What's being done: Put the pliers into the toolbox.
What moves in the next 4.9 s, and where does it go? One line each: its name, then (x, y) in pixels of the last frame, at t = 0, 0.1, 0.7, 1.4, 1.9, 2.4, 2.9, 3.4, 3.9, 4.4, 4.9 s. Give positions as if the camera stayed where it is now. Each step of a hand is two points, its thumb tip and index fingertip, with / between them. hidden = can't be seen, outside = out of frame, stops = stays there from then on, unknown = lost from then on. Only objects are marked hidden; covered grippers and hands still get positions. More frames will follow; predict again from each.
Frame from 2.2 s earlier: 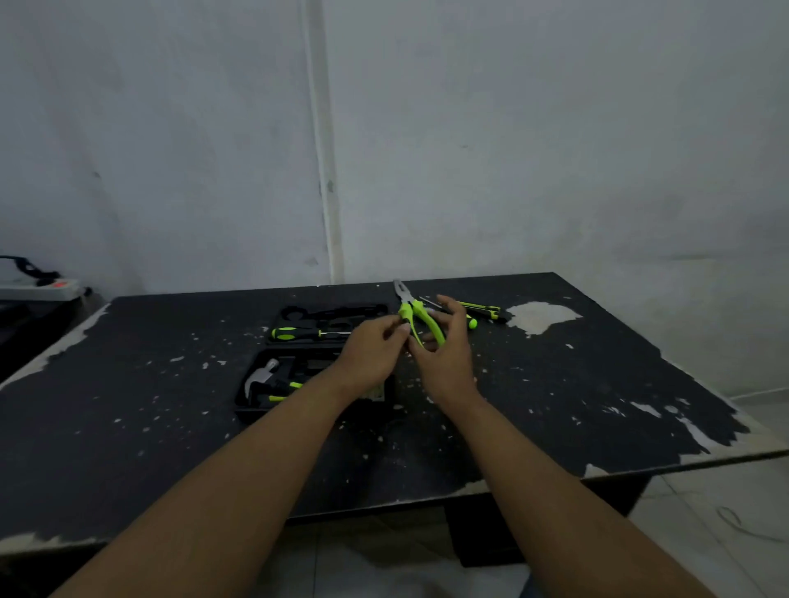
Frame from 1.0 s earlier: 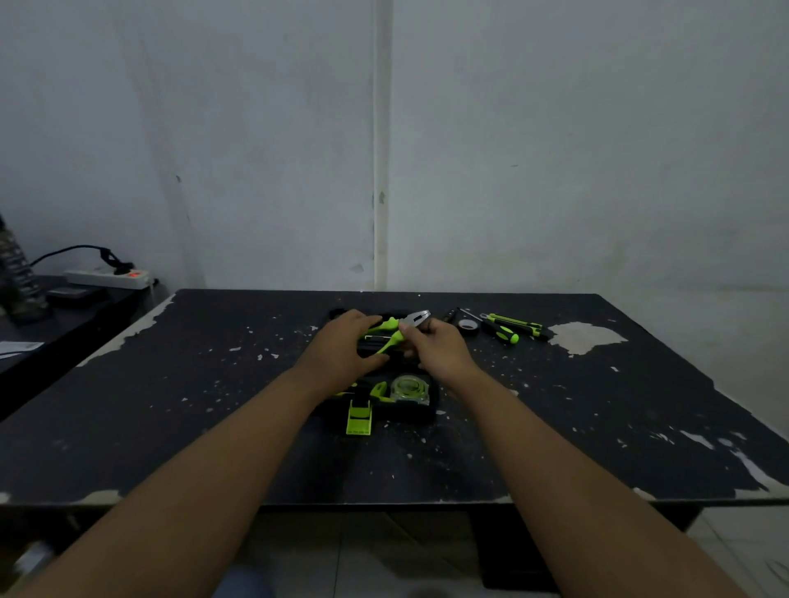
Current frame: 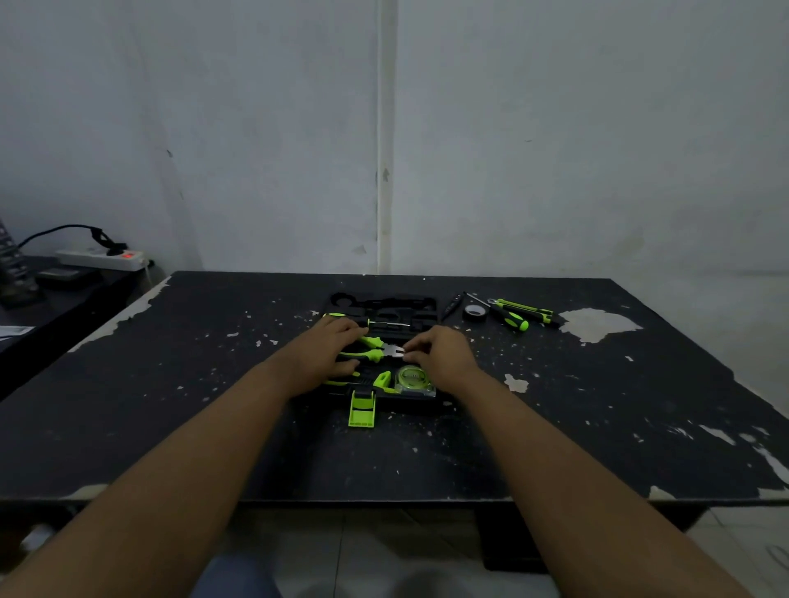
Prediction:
left hand: (358, 359)/(365, 325) (355, 360)/(362, 327) (361, 361)/(370, 331) (364, 359)/(359, 326) (361, 358)/(346, 327) (346, 353)/(348, 328) (341, 350)/(349, 328) (344, 354)/(354, 329) (347, 354)/(356, 332) stops
right hand: (407, 356)/(406, 351) (412, 353)/(409, 352) (417, 349)/(409, 347) (404, 353)/(401, 351) (398, 356)/(401, 353) (400, 356)/(403, 353) (374, 356)/(380, 336) (391, 358)/(395, 341) (398, 349)/(401, 342) stops

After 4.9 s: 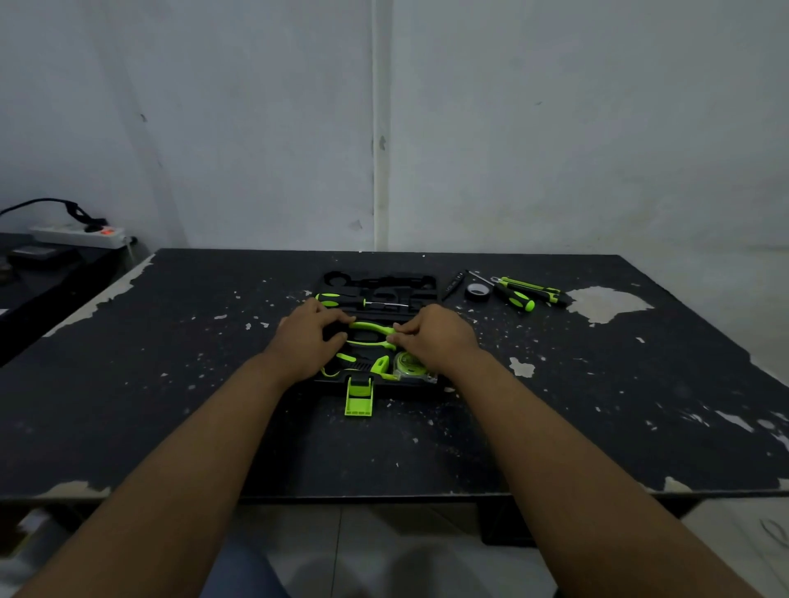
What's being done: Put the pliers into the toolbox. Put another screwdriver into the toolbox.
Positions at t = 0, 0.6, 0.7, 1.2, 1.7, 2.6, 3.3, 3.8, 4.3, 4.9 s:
green and black screwdriver: (508, 295) (508, 295) (508, 295) (508, 295) (508, 295) (508, 295) (517, 287) (476, 296) (413, 293) (388, 301)
left hand: (345, 334)/(351, 318) (345, 332)/(351, 320) (346, 328)/(352, 320) (350, 326)/(356, 316) (373, 342)/(370, 316) (488, 321)/(475, 293) (484, 316)/(476, 292) (439, 274)/(427, 262) (358, 271)/(362, 272) (336, 298)/(337, 299)
right hand: (390, 332)/(396, 325) (390, 332)/(393, 335) (392, 330)/(393, 335) (396, 324)/(400, 337) (424, 326)/(416, 310) (508, 311)/(531, 288) (526, 295)/(537, 291) (495, 317)/(497, 302) (438, 312)/(439, 297) (421, 307)/(419, 296)

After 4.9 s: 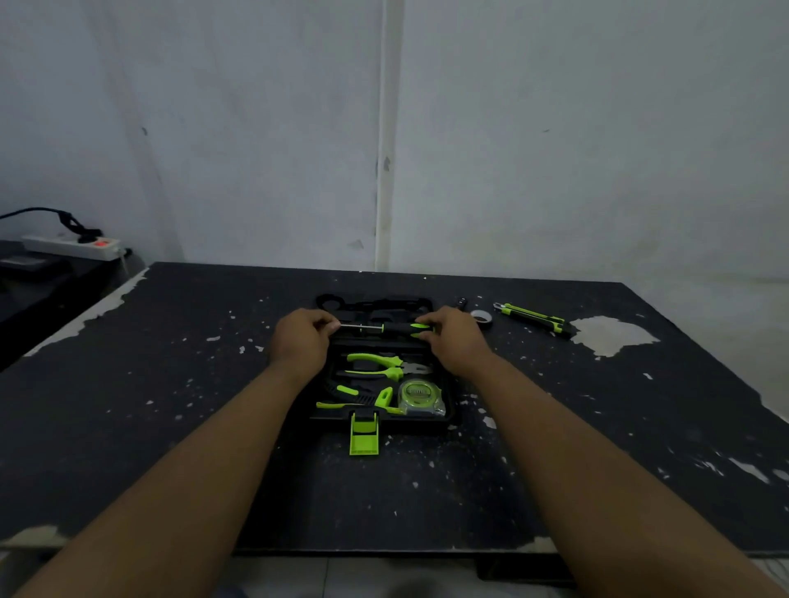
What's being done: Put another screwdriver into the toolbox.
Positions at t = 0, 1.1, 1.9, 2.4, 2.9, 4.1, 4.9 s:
green and black screwdriver: (388, 328) (390, 331) (389, 336) (389, 335) (392, 335) (392, 337) (403, 344)
left hand: (335, 324)/(336, 324) (339, 326)/(340, 323) (342, 328)/(344, 325) (343, 332)/(345, 330) (351, 333)/(355, 332) (355, 333)/(355, 337) (367, 341)/(359, 333)
right hand: (422, 335)/(420, 323) (407, 332)/(402, 327) (393, 336)/(388, 329) (394, 333)/(395, 336) (396, 335)/(394, 336) (400, 338)/(394, 334) (418, 355)/(411, 338)

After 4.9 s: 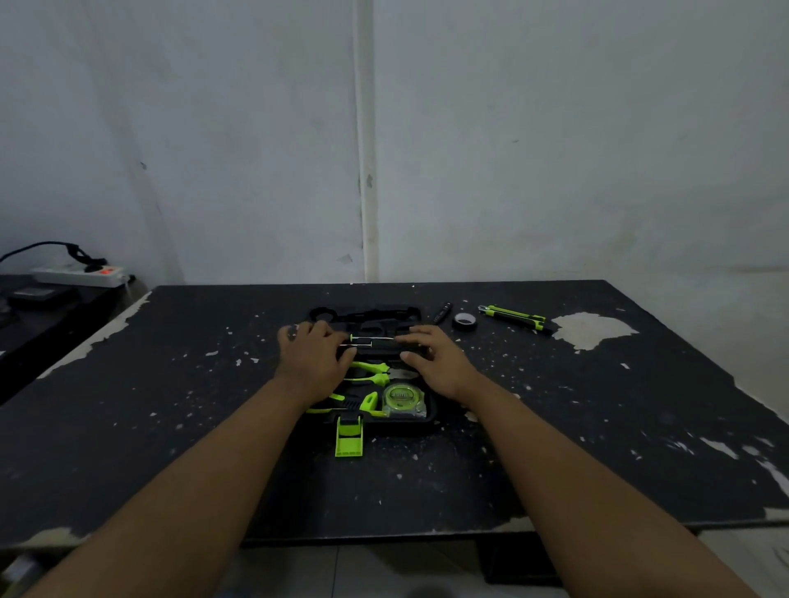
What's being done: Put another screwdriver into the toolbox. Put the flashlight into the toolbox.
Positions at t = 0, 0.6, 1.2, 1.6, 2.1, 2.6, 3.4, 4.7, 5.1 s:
small black flashlight: (443, 314) (443, 314) (443, 314) (449, 309) (433, 288) (388, 307) (388, 327) stops
left hand: (354, 346)/(348, 339) (458, 343)/(447, 321) (448, 326)/(432, 318) (443, 311)/(434, 316) (425, 295)/(417, 295) (371, 312)/(368, 311) (371, 329)/(372, 323) (358, 331)/(360, 327) (364, 331)/(365, 328)
right hand: (403, 356)/(397, 342) (493, 336)/(502, 314) (468, 339)/(479, 315) (469, 338)/(482, 312) (465, 338)/(480, 307) (405, 336)/(421, 305) (405, 341)/(418, 313) stops

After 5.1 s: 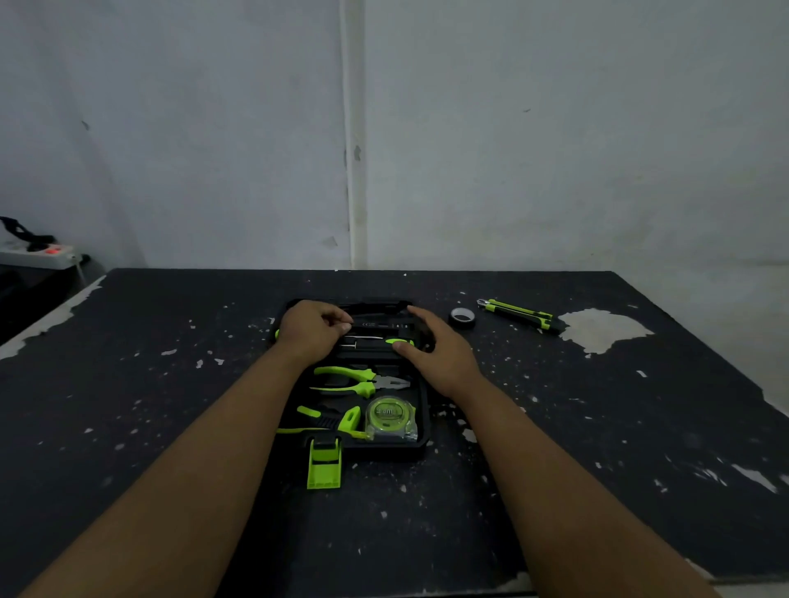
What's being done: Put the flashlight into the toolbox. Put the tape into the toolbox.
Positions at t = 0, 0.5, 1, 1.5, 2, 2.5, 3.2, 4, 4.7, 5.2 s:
small black flashlight: (376, 325) (377, 327) (378, 326) (381, 326) (353, 329) stops
roll of black tape: (462, 318) (462, 318) (462, 318) (462, 318) (461, 317) (460, 317) (381, 306) (292, 302) (296, 308) (300, 305)
left hand: (348, 328)/(349, 325) (353, 327)/(354, 323) (354, 329)/(366, 322) (351, 328)/(365, 329) (351, 333)/(363, 328) (354, 332)/(365, 319) (363, 308)/(367, 292) (279, 298)/(276, 295) (310, 305)/(296, 307) (306, 304)/(296, 299)
right hand: (395, 344)/(409, 307) (396, 344)/(400, 322) (398, 344)/(396, 325) (398, 343)/(396, 325) (428, 328)/(432, 310) (449, 320)/(475, 295) (380, 329)/(405, 269) (326, 341)/(351, 287) (326, 340)/(347, 292) (326, 340)/(345, 295)

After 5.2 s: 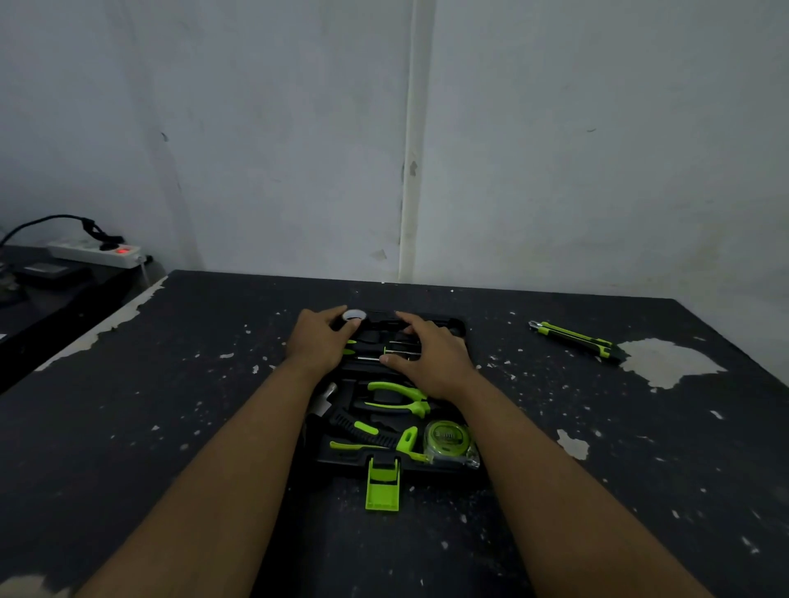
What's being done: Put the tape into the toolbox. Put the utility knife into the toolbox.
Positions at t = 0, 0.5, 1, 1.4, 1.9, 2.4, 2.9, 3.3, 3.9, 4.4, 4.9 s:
green and black utility knife: (576, 340) (576, 340) (576, 340) (576, 340) (576, 340) (576, 340) (576, 340) (568, 337) (565, 342) (474, 305) (416, 315)
left hand: (360, 317)/(347, 310) (358, 322)/(346, 312) (362, 319)/(355, 314) (360, 323)/(354, 316) (355, 324)/(349, 315) (368, 320)/(356, 300) (500, 355)/(480, 320) (521, 375)/(502, 346) (530, 384)/(509, 345) (440, 305)/(419, 306) (385, 312)/(382, 304)
right hand: (381, 355)/(399, 310) (379, 355)/(396, 313) (380, 354)/(396, 315) (381, 355)/(395, 316) (383, 358)/(396, 313) (402, 348)/(406, 314) (528, 348)/(524, 323) (577, 358)/(603, 329) (593, 363)/(603, 337) (507, 332)/(530, 308) (455, 337)/(457, 300)

